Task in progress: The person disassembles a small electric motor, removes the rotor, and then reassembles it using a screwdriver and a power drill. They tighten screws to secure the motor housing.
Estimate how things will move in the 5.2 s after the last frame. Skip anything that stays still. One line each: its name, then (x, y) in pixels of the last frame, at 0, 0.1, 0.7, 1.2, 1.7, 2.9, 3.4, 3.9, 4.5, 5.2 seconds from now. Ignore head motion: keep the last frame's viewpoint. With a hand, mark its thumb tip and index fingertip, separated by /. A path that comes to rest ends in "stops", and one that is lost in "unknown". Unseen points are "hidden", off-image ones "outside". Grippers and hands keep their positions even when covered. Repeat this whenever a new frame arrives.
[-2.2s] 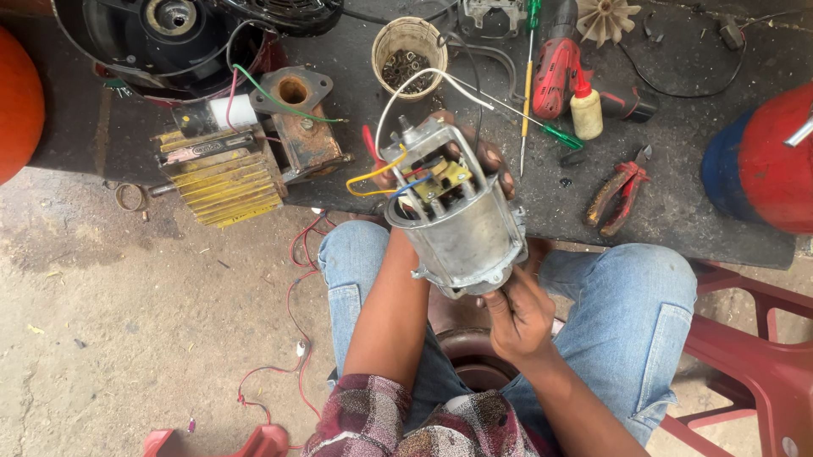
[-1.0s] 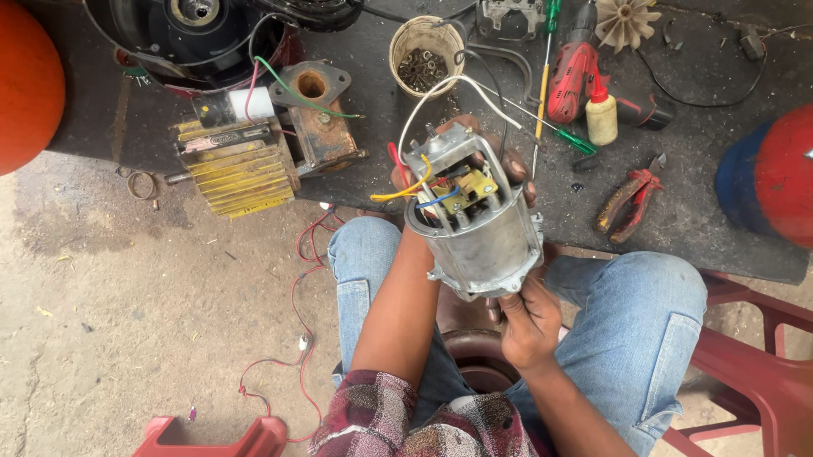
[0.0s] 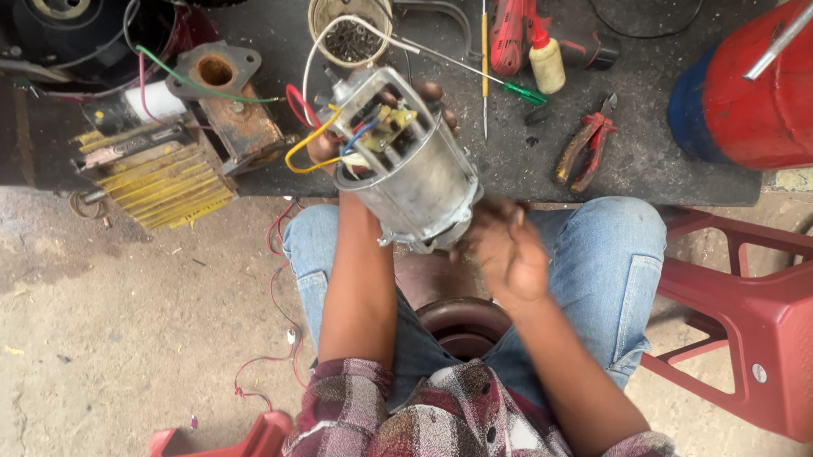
silver electric motor with colored wires: (406, 163) (406, 159) (459, 138) (455, 140) (475, 140) (433, 129) (435, 132) (430, 133) (428, 136) (422, 133)
left hand: (328, 147)/(396, 95) (334, 144)/(398, 86) (472, 132)/(443, 66) (364, 80)/(356, 65) (378, 105)/(338, 88) (439, 136)/(391, 72) (435, 139)/(393, 71) (429, 144)/(393, 70) (427, 146)/(393, 68) (437, 144)/(398, 72)
right hand: (509, 221)/(482, 208) (494, 245)/(490, 172) (462, 191)/(478, 140) (456, 199)/(478, 141) (476, 200)/(492, 141) (450, 191)/(488, 128) (454, 185)/(475, 143) (454, 191)/(477, 148) (460, 186)/(489, 140) (436, 199)/(467, 142)

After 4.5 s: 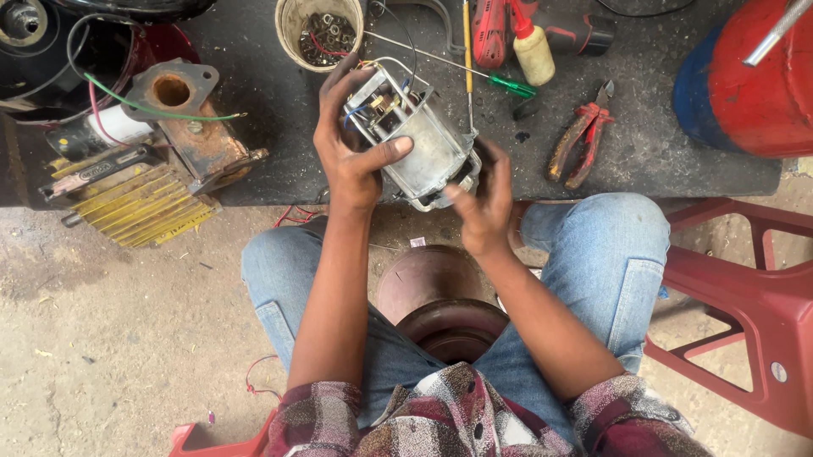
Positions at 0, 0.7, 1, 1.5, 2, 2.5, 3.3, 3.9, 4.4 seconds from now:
silver electric motor with colored wires: (410, 137) (405, 134) (409, 131) (418, 171) (433, 169) (440, 132) (447, 191) (445, 125) (408, 128)
red-handled cutting pliers: (583, 133) (583, 133) (583, 133) (583, 133) (583, 133) (583, 133) (583, 133) (583, 133) (592, 147)
left hand: (407, 149)/(369, 69) (416, 148)/(373, 74) (440, 158)/(411, 95) (435, 200)/(429, 169) (449, 205)/(444, 170) (466, 170)/(443, 124) (439, 207)/(325, 139) (481, 191)/(390, 78) (448, 182)/(357, 75)
right hand: (447, 188)/(478, 136) (424, 201)/(457, 138) (424, 200)/(447, 138) (439, 185)/(453, 144) (439, 179)/(459, 133) (444, 178)/(459, 120) (491, 191)/(502, 125) (484, 174)/(528, 103) (584, 164)/(584, 127)

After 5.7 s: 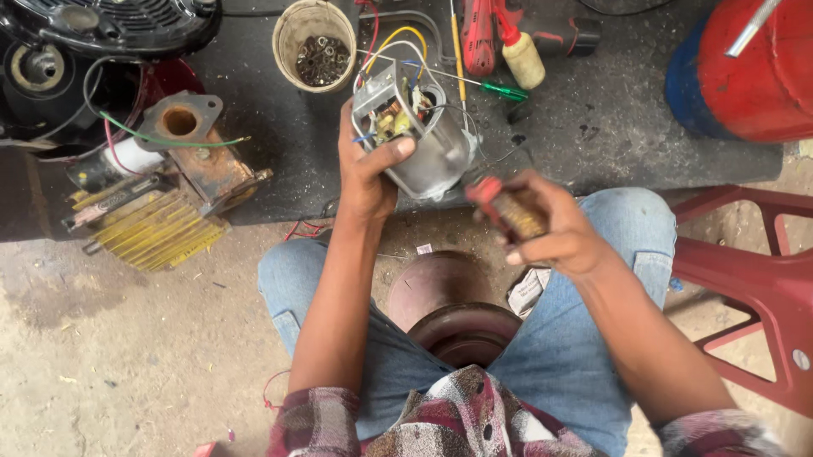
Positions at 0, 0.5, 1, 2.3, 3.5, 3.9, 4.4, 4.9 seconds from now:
silver electric motor with colored wires: (413, 131) (402, 158) (411, 161) (408, 152) (409, 178) (408, 170) (405, 164) (442, 127)
red-handled cutting pliers: (506, 208) (487, 296) (495, 272) (506, 206) (505, 254) (505, 221) (592, 141) (567, 135)
left hand: (408, 148)/(380, 85) (427, 217)/(366, 103) (434, 227)/(372, 111) (436, 213)/(364, 104) (419, 232)/(370, 118) (423, 231)/(368, 123) (429, 223)/(367, 117) (476, 184)/(396, 88)
right hand: (521, 270)/(494, 202) (524, 328)/(482, 278) (530, 291)/(500, 243) (522, 260)/(520, 209) (532, 292)/(513, 252) (529, 288)/(520, 258) (567, 206)/(578, 180) (527, 164)/(538, 112)

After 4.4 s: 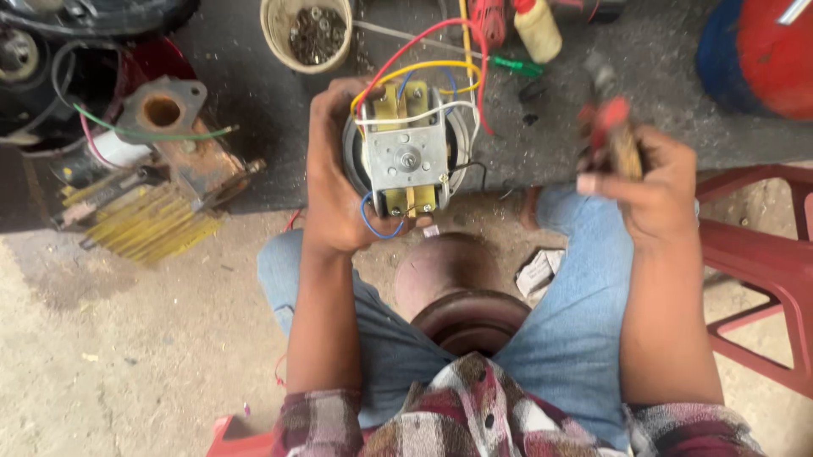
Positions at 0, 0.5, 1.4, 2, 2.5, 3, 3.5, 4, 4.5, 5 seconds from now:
silver electric motor with colored wires: (406, 152) (442, 113) (522, 140) (524, 140) (584, 127) (728, 97) (614, 128) (499, 131) (505, 122) (499, 131)
red-handled cutting pliers: (612, 124) (585, 101) stops
round black plastic motor housing: (33, 74) (33, 74) (84, 72) (144, 64) (219, 53) (454, 144) (457, 149) (457, 149) (467, 148) (462, 159)
left hand: (432, 215)/(365, 101) (483, 171)/(397, 66) outside unknown
right hand: (581, 190)/(593, 161) (539, 147)/(553, 88) (607, 154)/(542, 94) (607, 147)/(547, 95) (683, 146)/(609, 74) (792, 150)/(712, 76) (732, 138)/(646, 81) (572, 124)/(528, 106) (574, 124)/(528, 95) (551, 140)/(535, 107)

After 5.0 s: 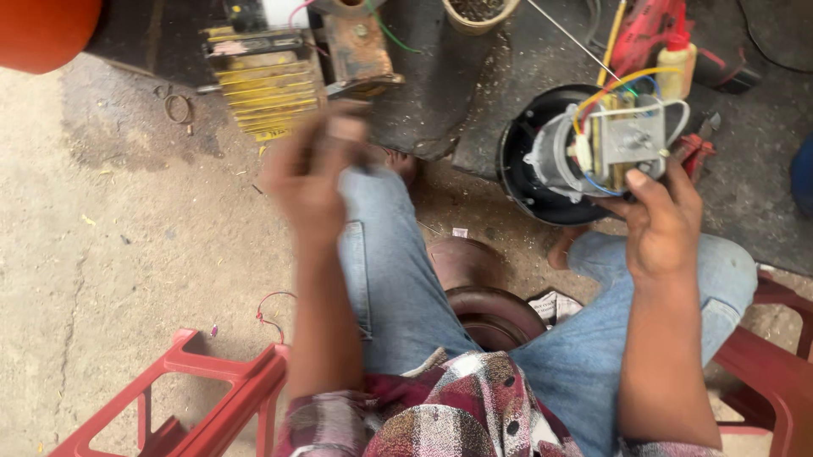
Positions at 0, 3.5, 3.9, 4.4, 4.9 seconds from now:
left hand: (345, 132)/(351, 116) outside outside (92, 17)/(103, 49) (426, 84)/(430, 74)
right hand: (642, 175)/(635, 143) (683, 236)/(698, 230) (674, 236)/(690, 227) (704, 189)/(739, 168) (636, 214)/(650, 202)

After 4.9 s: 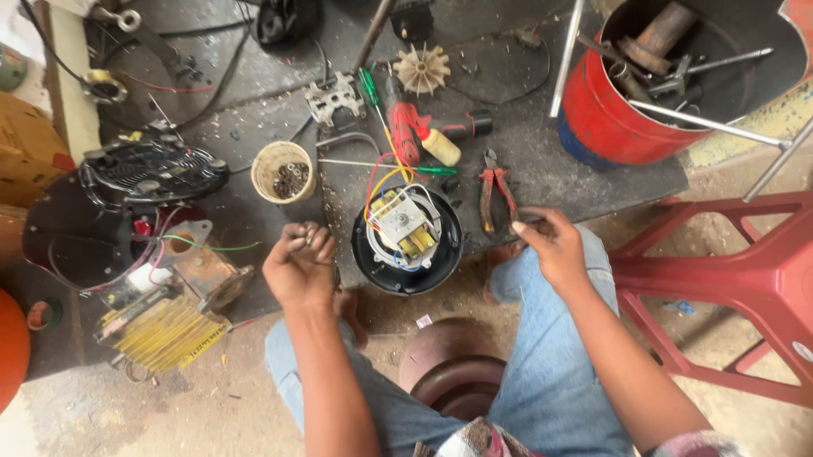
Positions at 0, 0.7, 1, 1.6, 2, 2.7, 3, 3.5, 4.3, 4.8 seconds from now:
red cordless drill: (405, 127) (408, 127) (402, 93) (516, 82) (512, 149) (519, 154) (515, 154) (504, 157) (496, 168) (397, 162)
left hand: (295, 246)/(294, 238) (306, 214)/(318, 205) (312, 209)/(329, 209) (352, 209)/(352, 207) (371, 214)/(368, 202) (386, 218)/(380, 208) (389, 216)/(383, 209) (387, 221)/(382, 210) (384, 226)/(384, 215) (389, 226)/(383, 203)
right hand: (517, 229)/(521, 214) (453, 146)/(415, 105) (443, 124)/(422, 70) (528, 112)/(536, 67) (549, 198)/(537, 123) (561, 202)/(546, 131) (553, 201)/(539, 134) (547, 208)/(536, 128) (532, 216)/(524, 160) (455, 211)/(452, 172)

